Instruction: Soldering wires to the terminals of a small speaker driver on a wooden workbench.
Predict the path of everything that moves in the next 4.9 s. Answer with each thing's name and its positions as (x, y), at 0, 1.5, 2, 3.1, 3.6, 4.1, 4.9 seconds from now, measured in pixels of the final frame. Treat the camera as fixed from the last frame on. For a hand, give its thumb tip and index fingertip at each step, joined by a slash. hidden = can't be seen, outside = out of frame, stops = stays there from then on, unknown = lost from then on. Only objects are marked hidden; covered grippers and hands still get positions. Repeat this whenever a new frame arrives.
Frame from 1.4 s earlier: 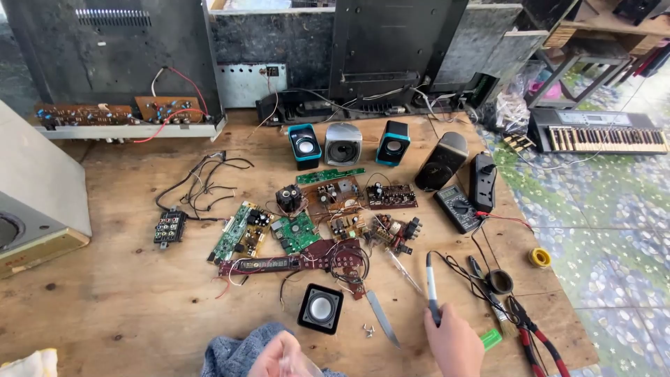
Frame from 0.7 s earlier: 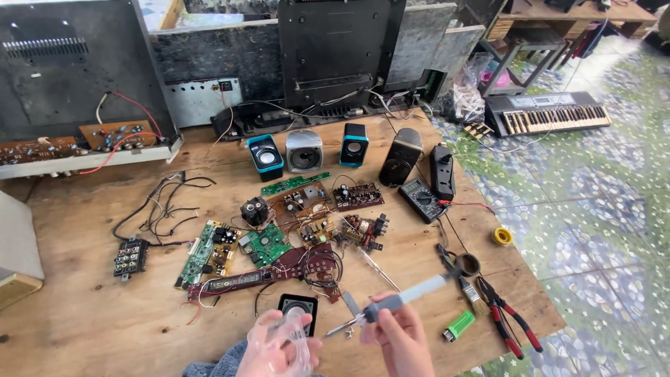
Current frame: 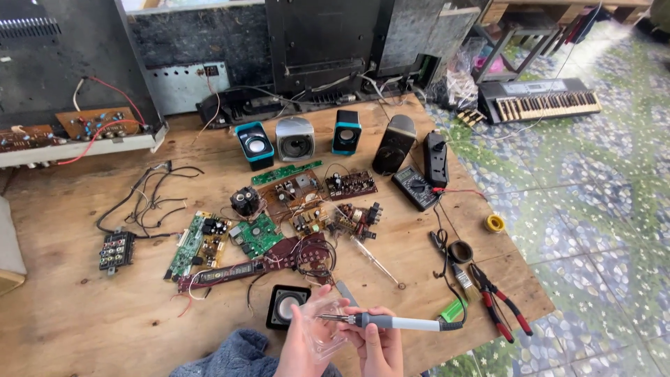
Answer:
grey soldering iron: (385, 322) (392, 328) (389, 342) (378, 335) (383, 321) stops
left hand: (292, 302)/(328, 287) (312, 305)/(340, 298) (318, 306)/(344, 296) (304, 303)/(342, 296) (304, 306)/(348, 294) (305, 303)/(345, 294) (303, 305)/(339, 290)
right hand: (371, 324)/(367, 314) (377, 332)/(377, 320) (371, 350)/(368, 339) (361, 343)/(358, 334) (366, 327)/(366, 316) stops

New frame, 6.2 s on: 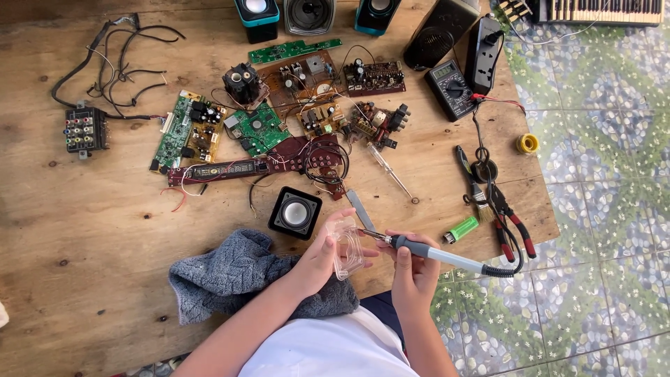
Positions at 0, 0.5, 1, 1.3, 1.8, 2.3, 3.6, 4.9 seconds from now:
grey soldering iron: (425, 250) (420, 249) (423, 261) (425, 267) (423, 271) (426, 273) (407, 254) (421, 269)
left hand: (330, 238)/(354, 213) (330, 239)/(353, 211) (333, 240)/(353, 212) (334, 241)/(352, 212) (332, 233)/(351, 207) (326, 233)/(350, 203) (316, 220)/(354, 204) (313, 219)/(354, 209)
right hand: (403, 249)/(407, 240) (398, 247)/(403, 238) (402, 259)/(406, 250) (403, 265)/(407, 255) (402, 271)/(405, 261) (405, 273)/(407, 263) (387, 255)/(390, 245) (403, 269)/(403, 259)

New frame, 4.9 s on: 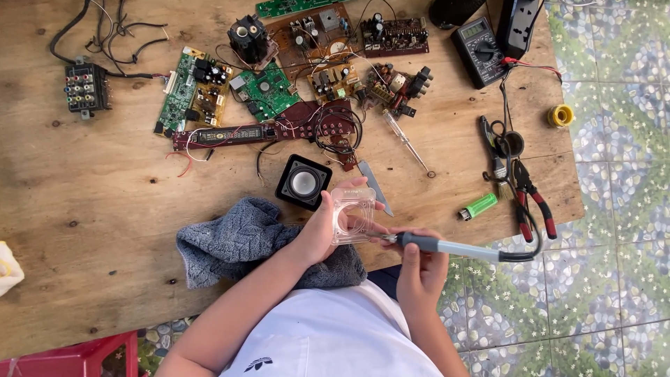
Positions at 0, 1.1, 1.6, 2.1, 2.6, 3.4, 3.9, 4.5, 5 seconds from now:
grey soldering iron: (434, 245) (471, 236) (435, 237) (430, 224) (427, 231) (428, 236) (425, 254) (414, 253) (411, 253)
clear plastic speaker cover: (353, 216) (362, 225) (341, 227) (339, 229) (336, 226) (333, 223) stops
left hand: (321, 188)/(366, 179) (348, 193)/(374, 194) (337, 181)/(382, 193) (356, 195)/(378, 205) (351, 191)/(364, 206) (349, 188)/(355, 205) (344, 183)/(348, 207) (344, 183)/(345, 203) (342, 180)/(345, 201)
right hand: (415, 244)/(415, 234) (453, 235)/(453, 224) (415, 237)/(416, 227) (408, 223)/(410, 213) (408, 229)/(409, 220) (409, 235)/(410, 225) (403, 255)/(404, 244) (394, 255)/(394, 243) (391, 256)/(390, 242)

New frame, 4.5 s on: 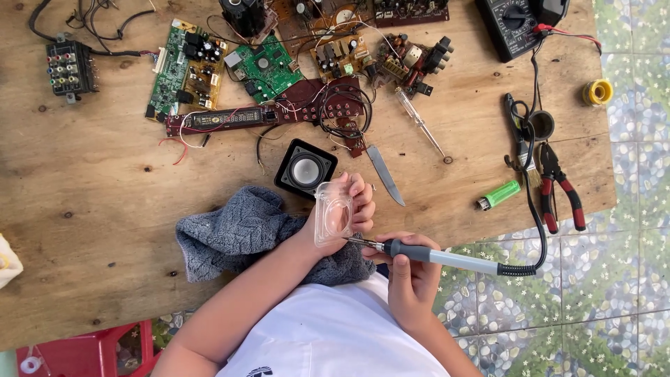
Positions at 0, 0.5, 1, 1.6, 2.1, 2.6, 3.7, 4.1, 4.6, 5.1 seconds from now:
grey soldering iron: (427, 254) (424, 256) (429, 252) (448, 236) (445, 232) (446, 230) (420, 192) (424, 200) (427, 199) (448, 201)
clear plastic speaker cover: (333, 214) (337, 212) (339, 215) (344, 225) (341, 230) (343, 223) (175, 219) (109, 199) (121, 192) (121, 192)
left hand: (350, 173)/(350, 196) (348, 169)/(351, 193) (353, 172)/(356, 195) (361, 182)/(368, 193) (362, 186)/(371, 194) (359, 184)/(368, 196) (153, 232)/(121, 212) (85, 199)/(60, 177) (103, 191)/(50, 176) (364, 198)/(371, 192)
right hand: (404, 257)/(405, 243) (400, 259)/(400, 243) (405, 255)/(405, 238) (423, 239)/(426, 224) (421, 233)/(424, 220) (426, 227)/(427, 216) (419, 203)/(406, 200) (422, 211)/(408, 210) (425, 211)/(412, 209) (447, 214)/(434, 208)

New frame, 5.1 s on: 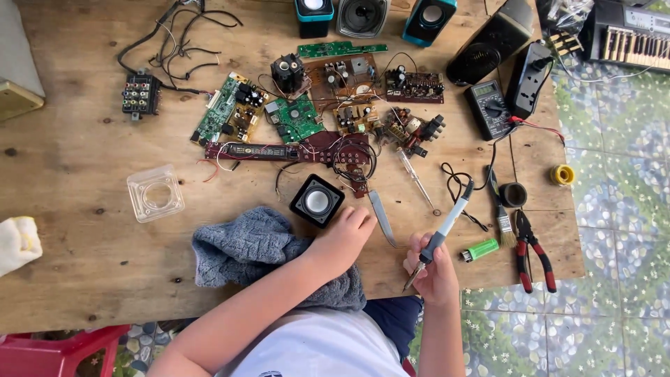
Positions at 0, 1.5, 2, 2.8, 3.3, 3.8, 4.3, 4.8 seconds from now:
steel knife blade: (381, 217) (381, 217) (381, 217) (397, 214) stops
left hand: (366, 226)/(373, 220) (373, 229)/(373, 224) (362, 221)/(372, 225) (384, 210)/(404, 206) (317, 214)/(283, 170) (348, 216)/(330, 179) (331, 220)/(310, 183) (327, 215)/(314, 187)
right hand: (436, 249)/(425, 244) (422, 247)/(413, 242) (427, 247)/(417, 242) (431, 249)/(419, 244) stops

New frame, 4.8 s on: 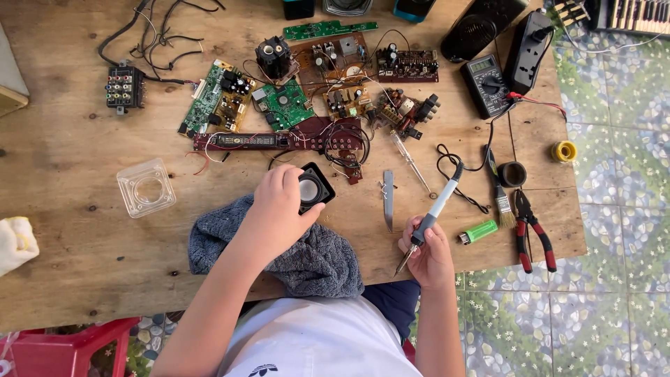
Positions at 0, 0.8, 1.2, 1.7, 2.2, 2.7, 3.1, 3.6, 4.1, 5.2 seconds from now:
grey soldering iron: (429, 220) (431, 220) (440, 222) (451, 244) (436, 244) (442, 242) (444, 245) (452, 247) (447, 242) (433, 254)
small round speaker driver: (309, 190) (314, 201) (354, 249) (355, 242) (359, 243) (356, 239) (355, 233) (352, 228) (351, 228) (334, 249)
left hand: (315, 205)/(300, 177) (311, 228)/(317, 185) (341, 234)/(375, 236) (346, 227)/(369, 227) (350, 230)/(368, 225) (346, 226)/(365, 219) (343, 220)/(362, 213) (337, 215)/(361, 205) (338, 214)/(362, 204) (339, 223)/(346, 221)
right hand: (425, 231)/(415, 224) (428, 230)/(418, 222) (432, 232)/(431, 218) (430, 246)/(443, 239) (417, 242)/(432, 238) (423, 239)/(438, 236) (427, 240)/(442, 238) (433, 243)/(449, 240) (429, 237)/(445, 235) (409, 257)/(426, 252)

